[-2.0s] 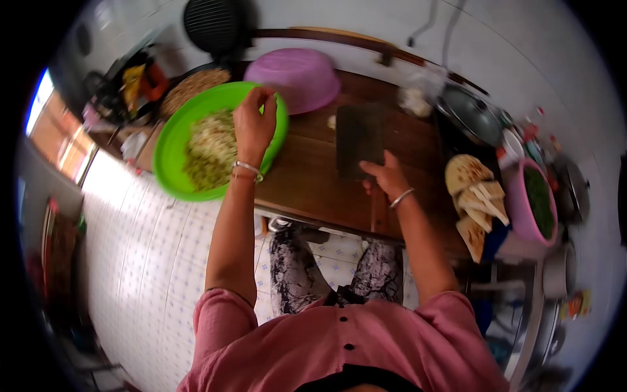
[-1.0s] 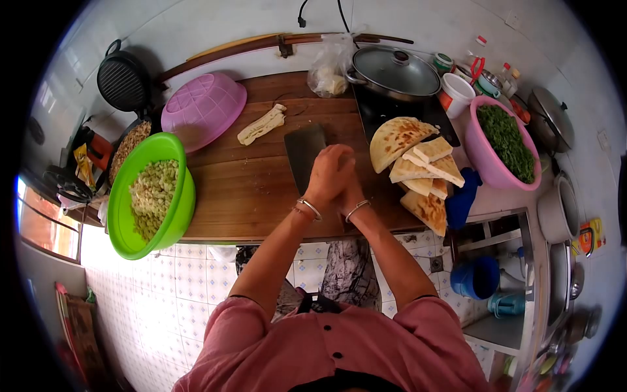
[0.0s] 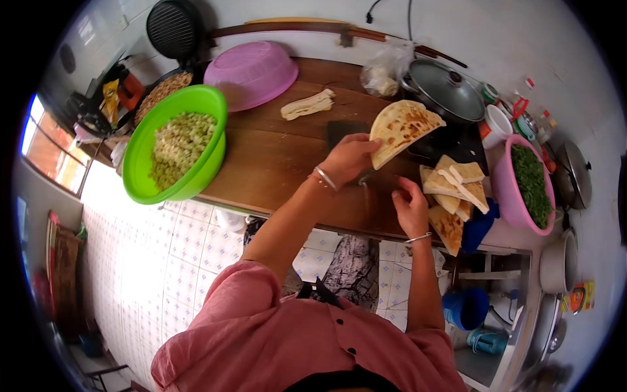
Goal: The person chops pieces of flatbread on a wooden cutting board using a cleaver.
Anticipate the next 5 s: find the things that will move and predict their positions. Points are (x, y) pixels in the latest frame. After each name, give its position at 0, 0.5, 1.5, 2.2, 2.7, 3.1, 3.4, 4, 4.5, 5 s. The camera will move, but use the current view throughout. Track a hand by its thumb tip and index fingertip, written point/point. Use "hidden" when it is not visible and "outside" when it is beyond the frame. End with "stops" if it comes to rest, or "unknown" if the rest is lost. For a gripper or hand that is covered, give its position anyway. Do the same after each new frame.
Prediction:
cleaver with wooden handle: (345, 133) (344, 160) (343, 140) (337, 138) (328, 125) (329, 133) (327, 133) (321, 130) (312, 121) (319, 132)
large browned flatbread piece: (402, 128) (293, 159) (296, 158) (293, 157) (291, 154) (292, 157) (289, 157) stops
left hand: (377, 140)/(382, 140) (274, 181)/(272, 175) (297, 169)/(287, 144) (326, 148)/(329, 142) (326, 148)/(329, 144) (325, 150)/(326, 145) (325, 147)/(326, 142) (319, 150)/(322, 140) (322, 149)/(321, 140) (319, 149)/(316, 140)
right hand: (395, 192)/(401, 179) (360, 192)/(371, 171) (360, 163)/(365, 147) (365, 155)/(364, 139) (353, 147)/(353, 130) (358, 149)/(358, 134) (357, 151)/(354, 137) (350, 146)/(351, 130) (339, 139)/(338, 125) (350, 152)/(350, 137)

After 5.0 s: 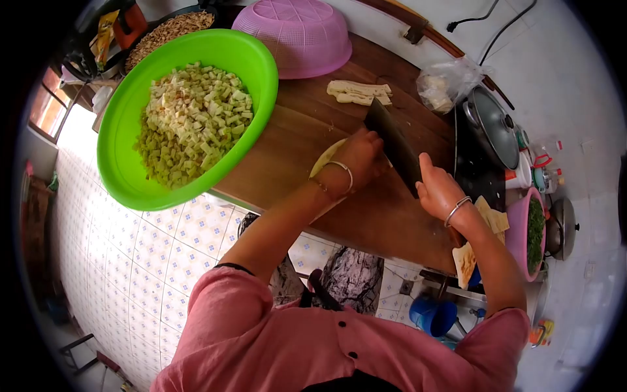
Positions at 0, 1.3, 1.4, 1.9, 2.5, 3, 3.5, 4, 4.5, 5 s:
cleaver with wooden handle: (400, 154) (381, 133) (379, 133) (383, 144) (376, 134) (380, 136) (376, 142) (374, 130) (383, 154) (362, 121)
large browned flatbread piece: (339, 164) (348, 179) (348, 180) (348, 187) (340, 195) (353, 190) (342, 198) (352, 189) (340, 199) (348, 192)
left hand: (379, 164)/(379, 152) (371, 162)/(375, 152) (373, 161)/(373, 152) (369, 165)/(370, 157) (373, 159)/(375, 148) (365, 164)/(368, 152) (366, 163)/(370, 150) (364, 161)/(366, 151) (363, 162)/(366, 149) (361, 165)/(364, 158)
right hand: (420, 184)/(424, 166) (397, 160)/(401, 137) (398, 161)/(403, 138) (404, 172)/(409, 157) (400, 171)/(402, 155) (402, 163)/(408, 146) (400, 175)/(403, 158) (395, 159)/(402, 141) (402, 183)/(406, 167) (380, 146)/(386, 129)

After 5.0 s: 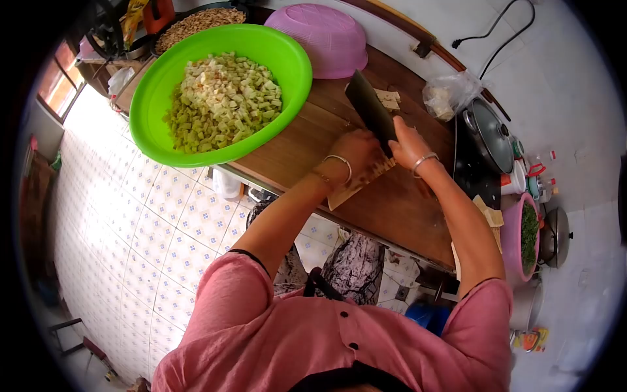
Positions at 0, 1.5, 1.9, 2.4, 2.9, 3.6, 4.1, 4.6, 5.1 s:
cleaver with wooden handle: (376, 118) (395, 157) (364, 109) (387, 140) (371, 119) (391, 153) (359, 107) (385, 151) (379, 141)
right hand: (391, 140)/(396, 126) (414, 185)/(420, 169) (380, 131)/(383, 116) (406, 171)/(412, 147) (388, 152)/(393, 133) (409, 181)/(415, 159) (376, 138)/(379, 120) (404, 175)/(410, 159) (395, 171)/(400, 157)

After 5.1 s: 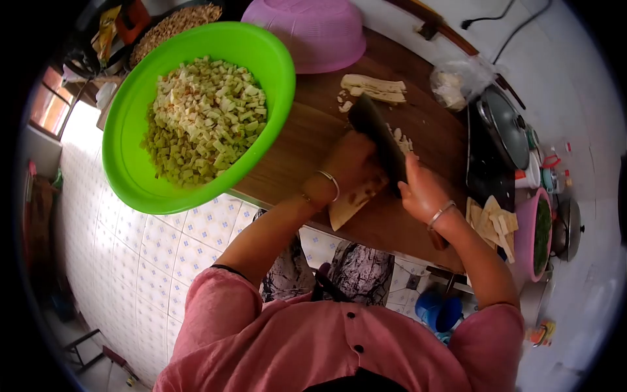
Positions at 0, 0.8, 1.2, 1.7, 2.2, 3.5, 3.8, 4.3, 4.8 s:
cleaver with wooden handle: (383, 148) (355, 112) (358, 112) (357, 114) (361, 115) (365, 115) (368, 113) (370, 114) (373, 116)
left hand: (373, 166)/(375, 156) (374, 163)/(371, 153) (368, 163)/(366, 154) (366, 157)/(368, 150) (364, 157)/(365, 150) (363, 155)/(366, 149) (363, 156)/(367, 150) (364, 156)/(367, 151) (362, 154)/(366, 146)
right hand: (402, 183)/(408, 166) (379, 149)/(380, 125) (377, 143)/(380, 122) (374, 146)/(381, 127) (381, 143)/(384, 124) (381, 146)/(388, 128) (383, 145)/(389, 129) (384, 147)/(391, 132) (390, 151)/(396, 136)

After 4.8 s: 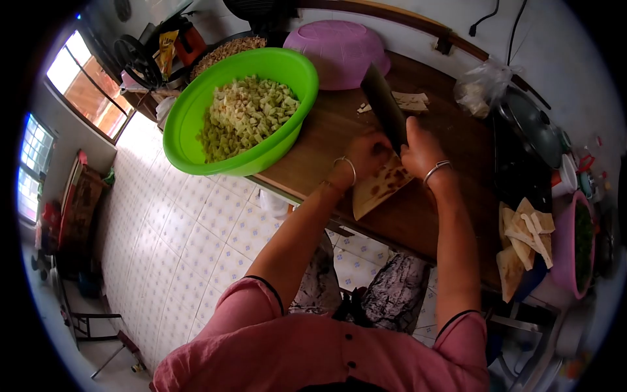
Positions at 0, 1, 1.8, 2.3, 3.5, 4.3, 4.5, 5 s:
cleaver with wooden handle: (388, 115) (446, 145) (459, 145) (462, 142) (464, 142) (466, 140) (465, 141) (461, 144)
large browned flatbread piece: (378, 185) (379, 182) (323, 142) stops
bunch of browned flatbread strips: hidden (407, 155) (407, 155) (413, 160) (410, 175) (412, 174) (427, 175) (423, 172)
left hand: (385, 153)/(388, 146) (399, 169)/(392, 137) (372, 141)/(387, 112) (405, 174)/(435, 144) (432, 148)/(434, 135) (415, 157)/(411, 147) (426, 187)/(428, 152) (427, 186)/(421, 158)
right hand: (407, 146)/(412, 131) (449, 158)/(449, 154) (463, 154)/(456, 156) (468, 152)/(456, 155) (468, 153)/(457, 159) (467, 152)/(457, 155) (467, 151)/(457, 154) (464, 159)/(458, 158)

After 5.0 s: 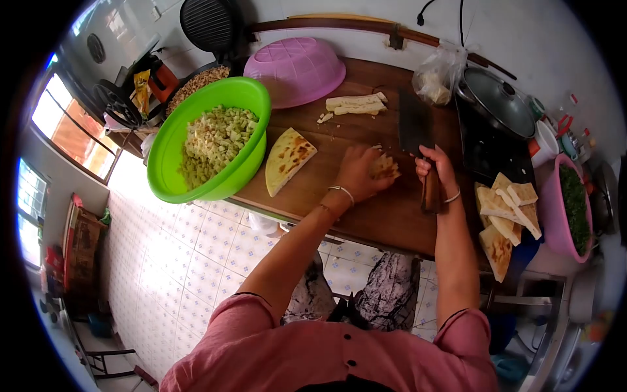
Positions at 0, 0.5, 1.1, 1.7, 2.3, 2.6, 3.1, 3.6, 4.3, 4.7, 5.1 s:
cleaver with wooden handle: (416, 133) (407, 150) (391, 151) (396, 162) (374, 129) (386, 140) (389, 152) (378, 135) (362, 125) (384, 154) (377, 146)
bunch of browned flatbread strips: (381, 168) (379, 170) (378, 178) (376, 181) (374, 181) stops
right hand: (422, 147)/(417, 148) (423, 173)/(424, 157) (417, 180)/(416, 167) (428, 190)/(425, 176) (395, 157)/(397, 142) (410, 163)/(411, 147) (410, 179)/(411, 158) (400, 160)/(402, 138) (382, 157)/(384, 136) (407, 180)/(409, 156) (396, 176)/(399, 157)

